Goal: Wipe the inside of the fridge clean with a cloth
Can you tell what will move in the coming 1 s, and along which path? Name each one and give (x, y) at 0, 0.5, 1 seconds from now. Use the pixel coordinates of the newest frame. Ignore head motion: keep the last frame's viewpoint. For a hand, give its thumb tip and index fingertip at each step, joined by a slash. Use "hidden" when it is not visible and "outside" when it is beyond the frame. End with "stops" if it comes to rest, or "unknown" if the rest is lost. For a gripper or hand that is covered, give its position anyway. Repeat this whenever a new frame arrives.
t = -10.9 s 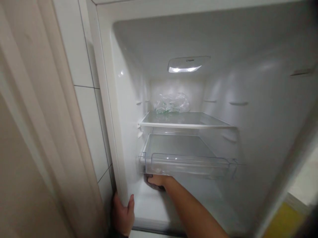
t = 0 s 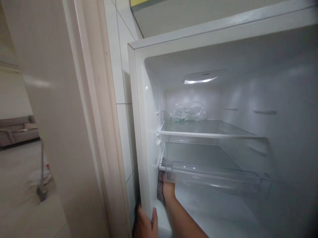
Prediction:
gray cleaning cloth: (161, 184) (165, 156) (163, 178)
right hand: (162, 170)/(162, 172) (155, 164)/(157, 173) (162, 170)/(160, 174)

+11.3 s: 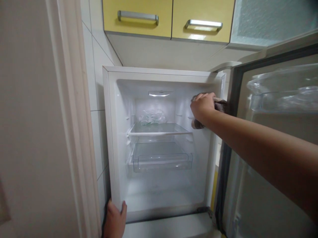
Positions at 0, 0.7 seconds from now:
gray cleaning cloth: (208, 110) (199, 114)
right hand: (189, 105)/(197, 102) (188, 108)/(189, 110)

